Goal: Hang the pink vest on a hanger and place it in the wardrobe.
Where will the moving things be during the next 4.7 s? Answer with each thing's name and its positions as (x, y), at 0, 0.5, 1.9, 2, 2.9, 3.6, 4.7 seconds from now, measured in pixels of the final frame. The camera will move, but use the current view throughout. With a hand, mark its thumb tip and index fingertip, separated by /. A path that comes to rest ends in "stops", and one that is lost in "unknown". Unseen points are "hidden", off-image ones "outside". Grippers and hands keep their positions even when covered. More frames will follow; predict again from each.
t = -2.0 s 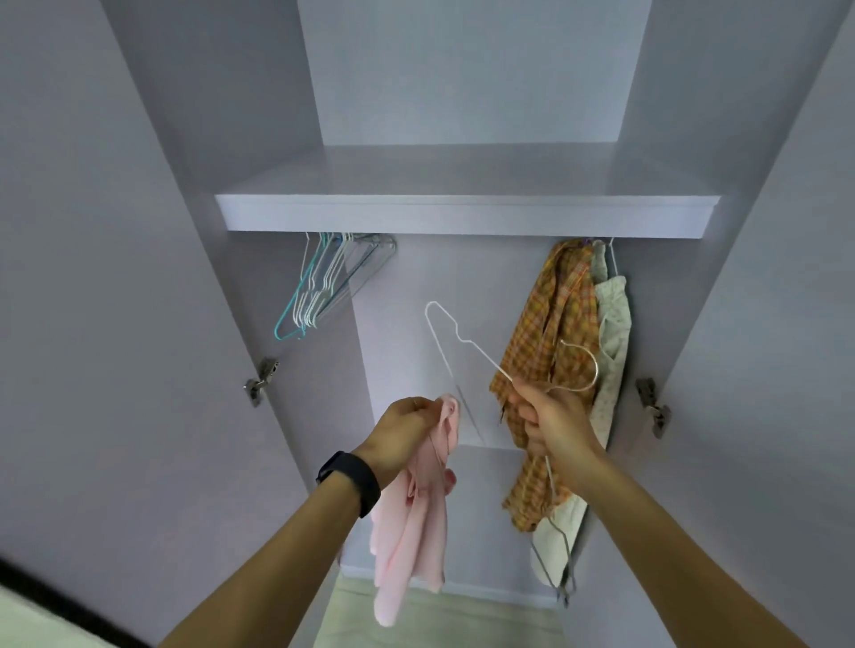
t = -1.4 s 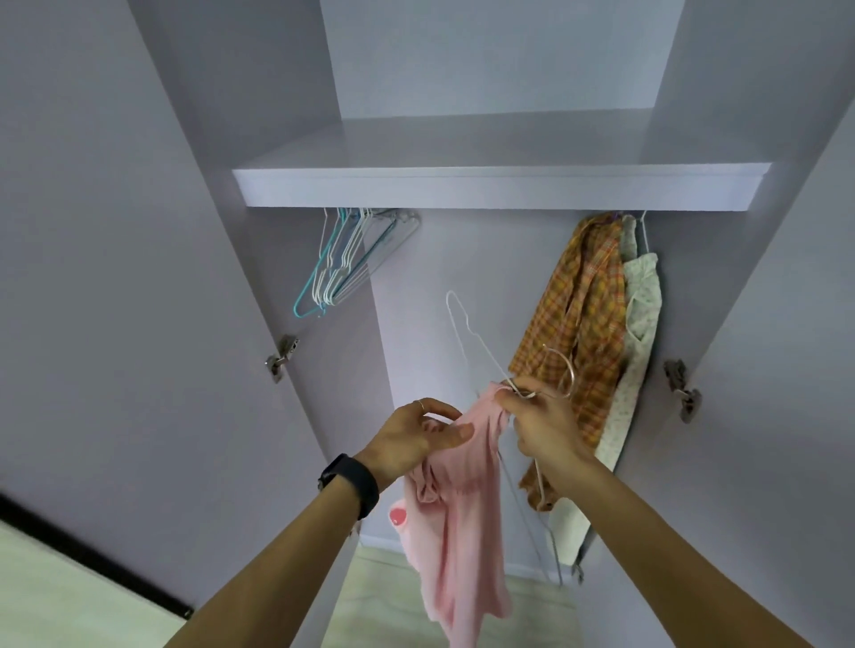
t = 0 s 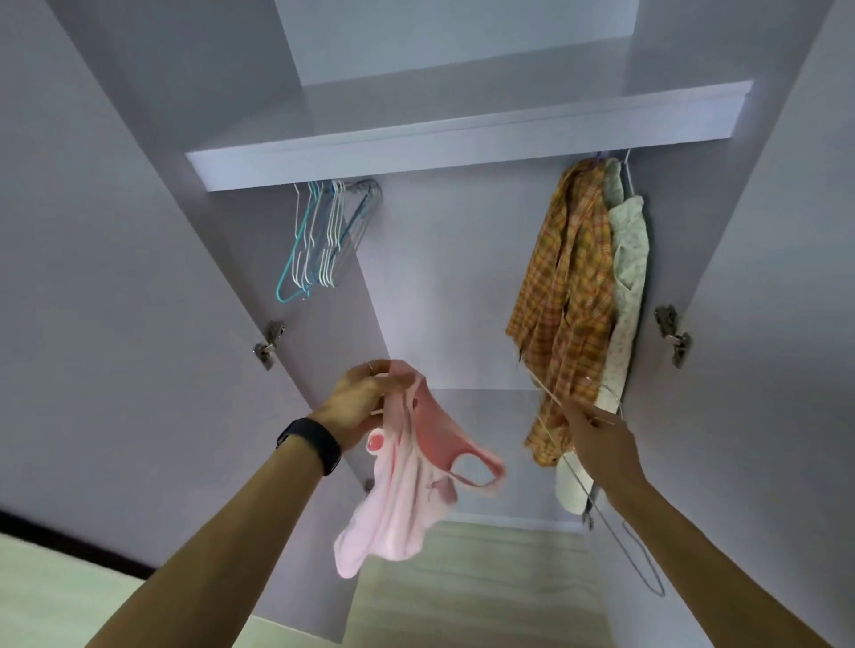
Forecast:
pink vest: (407, 474) (423, 463) (409, 476) (413, 459) (431, 465) (461, 440) (462, 471)
white wire hanger: (581, 448) (526, 432) (477, 298) (468, 272) (411, 343) (424, 332) (434, 350)
left hand: (413, 381)/(413, 379) (421, 386)/(420, 376) (411, 305)/(412, 320) (401, 277)/(402, 293) (337, 342)/(336, 362) (355, 336)/(355, 348) (367, 355)/(360, 375)
right hand: (567, 401)/(556, 428) (544, 417)/(553, 448) (505, 395)/(516, 411) (477, 410)/(497, 405) (556, 339)/(535, 335) (590, 335)/(570, 328) (546, 315)/(549, 304)

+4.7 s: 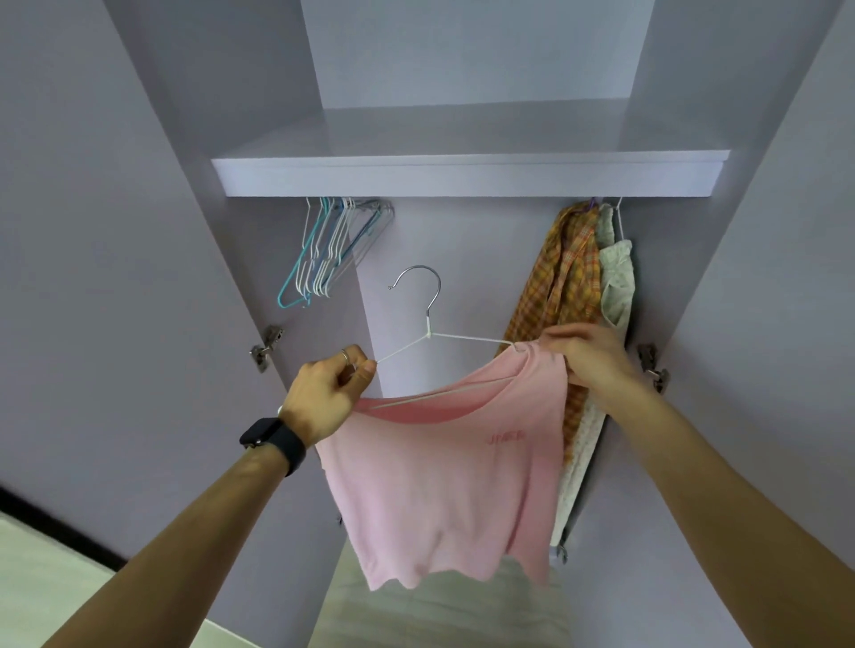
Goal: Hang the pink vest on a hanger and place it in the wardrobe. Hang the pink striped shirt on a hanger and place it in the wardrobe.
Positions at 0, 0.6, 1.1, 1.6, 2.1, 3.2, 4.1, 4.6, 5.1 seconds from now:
pink vest: (448, 481) (433, 474) (422, 500) (451, 484) (475, 432) (525, 317) (521, 336) stops
white wire hanger: (430, 363) (429, 367) (427, 370) (428, 343) (470, 292) (551, 217) (524, 221) hidden hidden
left hand: (367, 362)/(358, 381) (366, 358)/(357, 378) (404, 354)/(388, 364) (431, 301)/(419, 321) (424, 248)/(431, 202) (462, 217)/(448, 169) (492, 265)/(493, 207) outside outside
right hand: (536, 339)/(539, 330) (546, 358)/(542, 365) (513, 386)/(521, 402) (509, 362)/(515, 375) (531, 329)/(529, 339) (568, 252)/(577, 245) (562, 310)/(571, 302) outside outside

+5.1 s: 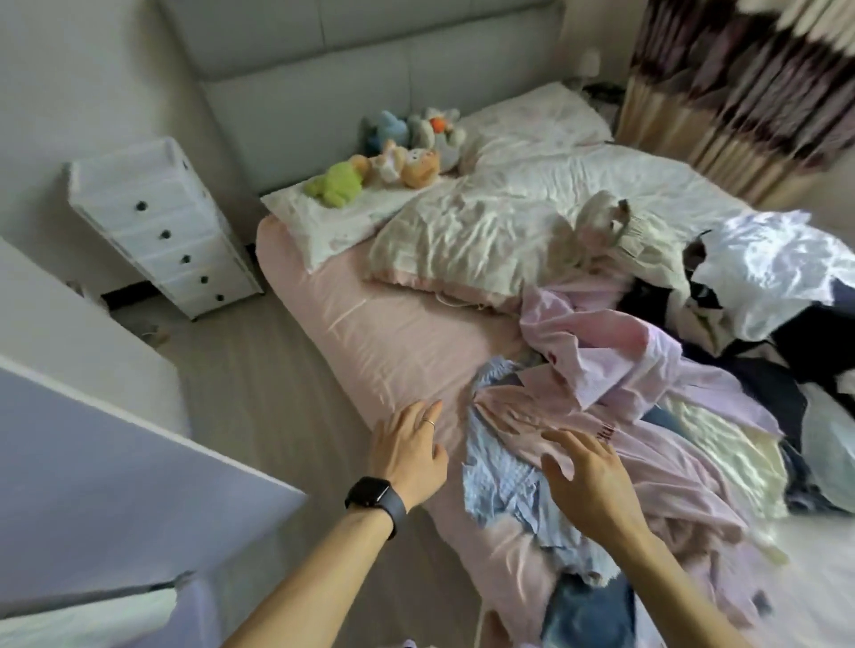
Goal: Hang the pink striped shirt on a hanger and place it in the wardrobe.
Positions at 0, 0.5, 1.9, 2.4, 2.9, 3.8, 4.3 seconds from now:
pink striped shirt: (615, 358) (615, 358) (668, 280) (684, 291) (568, 234) (399, 366) (217, 528)
left hand: (440, 441)/(437, 396) (501, 408)/(495, 379) (514, 297)/(497, 237) (661, 213)/(678, 166) (488, 140)/(494, 114) (340, 305)/(331, 295) outside
right hand: (545, 461)/(542, 438) (587, 385)/(628, 362) (710, 253)/(692, 263) (715, 169)/(701, 172) (617, 333)/(684, 254) (366, 216)/(348, 216) (334, 527)/(319, 465)

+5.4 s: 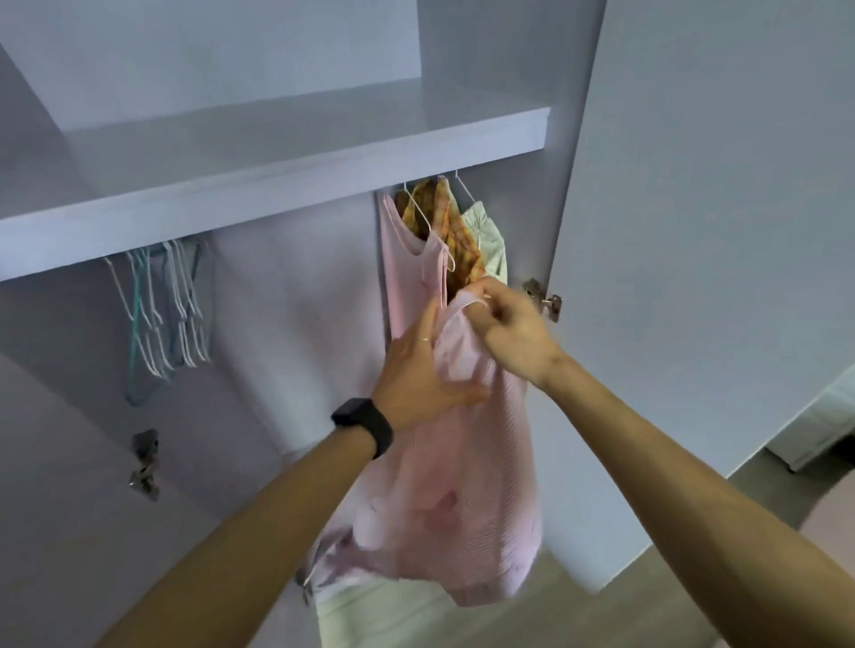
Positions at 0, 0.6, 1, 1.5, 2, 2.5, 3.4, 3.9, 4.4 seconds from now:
pink striped shirt: (454, 468) (459, 418) (414, 498) (369, 486) (338, 520) (411, 483) (356, 503) (405, 497) (409, 518)
left hand: (487, 385)/(442, 300) (393, 313)/(388, 343) (362, 418)/(304, 353) (318, 322)/(318, 328) (242, 393)/(227, 377) (363, 337)/(346, 364) (217, 494)/(211, 471) (267, 471)/(268, 470) (210, 464)/(216, 432)
right hand: (471, 305)/(461, 306) (474, 446)/(489, 451) (410, 380)/(403, 379) (396, 453)/(404, 452) (375, 354)/(377, 359) (402, 386)/(404, 364) (387, 303)/(396, 314) (400, 338)/(407, 332) (448, 406)/(437, 391)

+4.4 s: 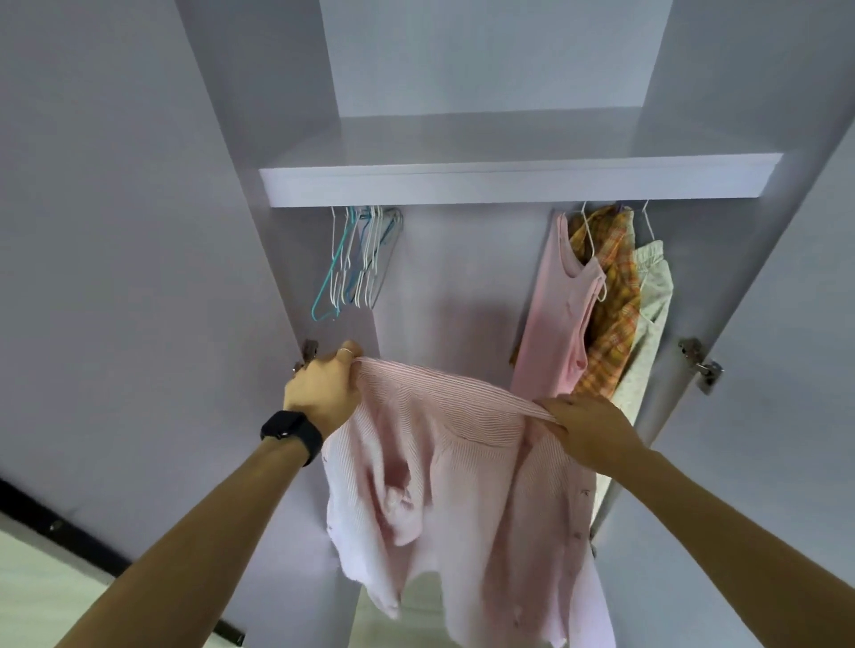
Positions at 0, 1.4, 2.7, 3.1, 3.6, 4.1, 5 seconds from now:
pink striped shirt: (468, 494) (445, 484) (303, 411) (303, 410) (358, 501) (489, 588) (495, 558)
white wire hanger: hidden hidden (380, 253) (411, 250) (447, 348) (520, 435) (541, 487)
left hand: (344, 372)/(356, 352) (387, 396)/(394, 377) (273, 316)/(267, 272) (271, 320)/(272, 280) (382, 420)/(392, 401) (481, 443)/(483, 442) (513, 493)/(506, 467)
right hand: (542, 420)/(537, 403) (440, 392)/(430, 373) (378, 280)/(382, 287) (419, 256)/(422, 273) (515, 389)/(525, 431) (549, 491)/(541, 499) (544, 492)/(543, 488)

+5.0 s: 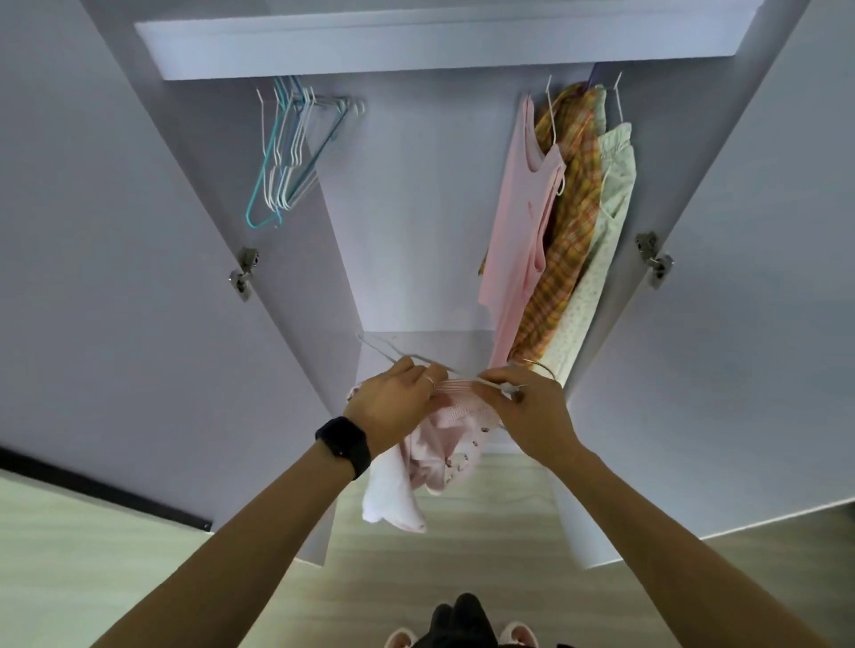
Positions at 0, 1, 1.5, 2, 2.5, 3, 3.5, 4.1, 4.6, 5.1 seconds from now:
pink striped shirt: (427, 448) (464, 483) (472, 456) (446, 448) (404, 444) (394, 424) (426, 436) (426, 438) (432, 416) (441, 400)
white wire hanger: (474, 382) (581, 416) (590, 405) (559, 393) (529, 394) (533, 386) (513, 399) (515, 391) (494, 368) (487, 272)
left hand: (447, 390)/(443, 367) (360, 436)/(363, 428) (395, 427)/(383, 416) (395, 364)/(380, 357) (389, 347)/(387, 344) (381, 317)/(378, 312) (398, 351)/(402, 342) (422, 331)/(427, 322) (452, 335)/(465, 320) (433, 253)/(454, 224)
right hand: (476, 387)/(476, 383) (574, 385)/(571, 384) (583, 372)/(582, 373) (555, 377)/(554, 383) (554, 355)/(551, 393) (558, 350)/(553, 388) (503, 346)/(509, 384) (510, 336)/(517, 378) (490, 308)/(489, 350) (516, 318)/(534, 334)

